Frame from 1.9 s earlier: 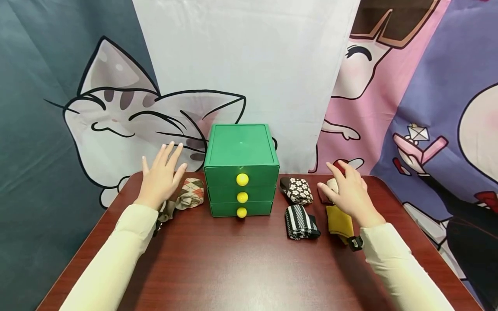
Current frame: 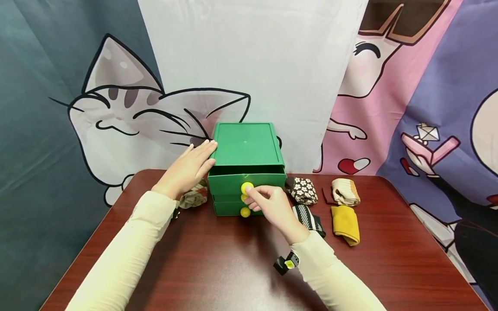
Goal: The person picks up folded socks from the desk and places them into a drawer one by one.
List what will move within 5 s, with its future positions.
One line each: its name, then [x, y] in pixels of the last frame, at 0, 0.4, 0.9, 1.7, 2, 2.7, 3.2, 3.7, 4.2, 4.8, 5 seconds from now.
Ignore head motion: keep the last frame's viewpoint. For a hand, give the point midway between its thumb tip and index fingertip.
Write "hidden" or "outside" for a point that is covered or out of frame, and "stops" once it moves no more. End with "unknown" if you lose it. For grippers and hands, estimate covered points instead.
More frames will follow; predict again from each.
green drawer with yellow knob: [247, 182] [248, 192] [248, 204] [248, 208] stops
brown floral folded socks: [303, 190] [303, 190] [303, 190] [303, 190] [303, 190] [303, 190] [302, 191] [300, 188] [301, 188] [304, 182] [305, 178]
right hand: [244, 193] [246, 209] [245, 230] [256, 236] [283, 222] [309, 181] [308, 185] [302, 193] [304, 192] [309, 185] [310, 182]

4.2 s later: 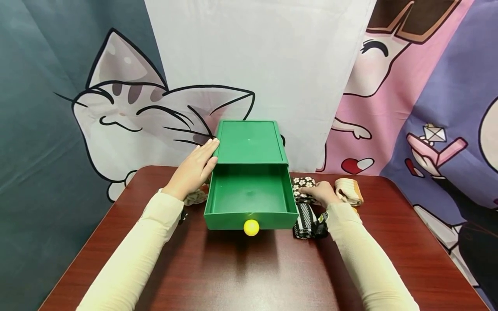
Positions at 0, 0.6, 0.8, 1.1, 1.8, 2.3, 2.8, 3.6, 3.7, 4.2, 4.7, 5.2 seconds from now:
brown floral folded socks: [304, 187] [307, 181] [309, 177] [312, 171] [311, 154] [277, 158] [253, 177] [236, 190] stops
right hand: [307, 192] [312, 184] [314, 181] [315, 172] [316, 152] [288, 155] [261, 176] [243, 187] [242, 189] [251, 174] [274, 166] [306, 178]

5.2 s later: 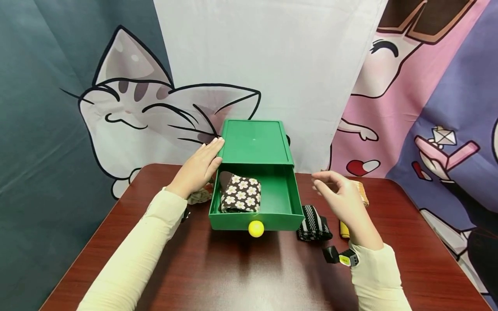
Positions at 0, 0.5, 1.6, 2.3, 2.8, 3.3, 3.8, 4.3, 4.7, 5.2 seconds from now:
black and white striped folded socks: [314, 224] [314, 224] [312, 224] [312, 224] [312, 223] [314, 215] [317, 204] [325, 189] [326, 179] [303, 176]
right hand: [312, 179] [319, 201] [317, 227] [313, 225] [312, 222] [314, 213] [321, 200] [330, 186] [333, 176] [308, 171]

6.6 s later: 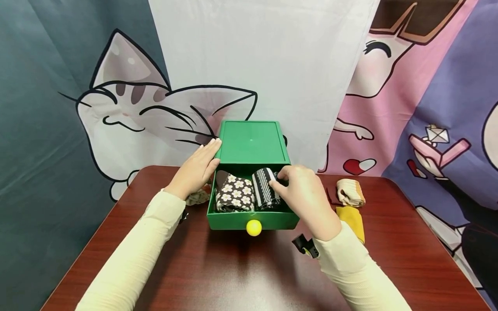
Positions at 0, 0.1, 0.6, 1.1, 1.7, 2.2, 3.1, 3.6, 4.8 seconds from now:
green drawer with yellow knob: [254, 206] [254, 206] [254, 206] [254, 206] [254, 207] [254, 205] [253, 181] [253, 174] [253, 174]
right hand: [275, 181] [276, 183] [285, 180] [288, 205] [257, 235] [251, 235] [250, 195] [249, 184] [250, 202]

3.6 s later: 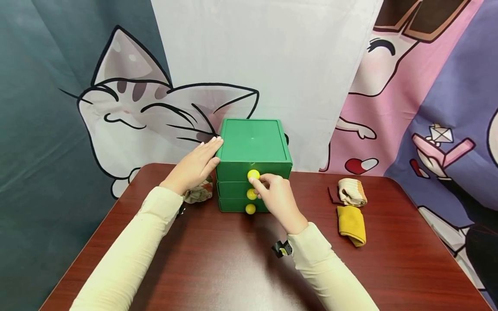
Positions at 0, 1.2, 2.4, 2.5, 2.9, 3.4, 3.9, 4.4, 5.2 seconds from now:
green drawer with yellow knob: [251, 191] [252, 191] [252, 213] [251, 213] [251, 213] [253, 222] [252, 226] stops
right hand: [250, 182] [251, 201] [251, 241] [251, 248] [245, 241] [251, 255] [254, 266] [299, 232] [357, 207]

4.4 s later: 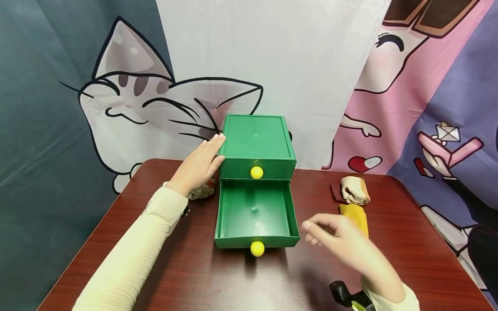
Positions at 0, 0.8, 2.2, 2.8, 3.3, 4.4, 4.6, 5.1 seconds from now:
yellow folded socks: [355, 218] [355, 218] [351, 217] [335, 206] [320, 200] [246, 207] [241, 208] [235, 215]
right hand: [303, 231] [361, 206] [357, 215] [339, 200] [324, 196] [252, 200] [248, 200] [240, 207]

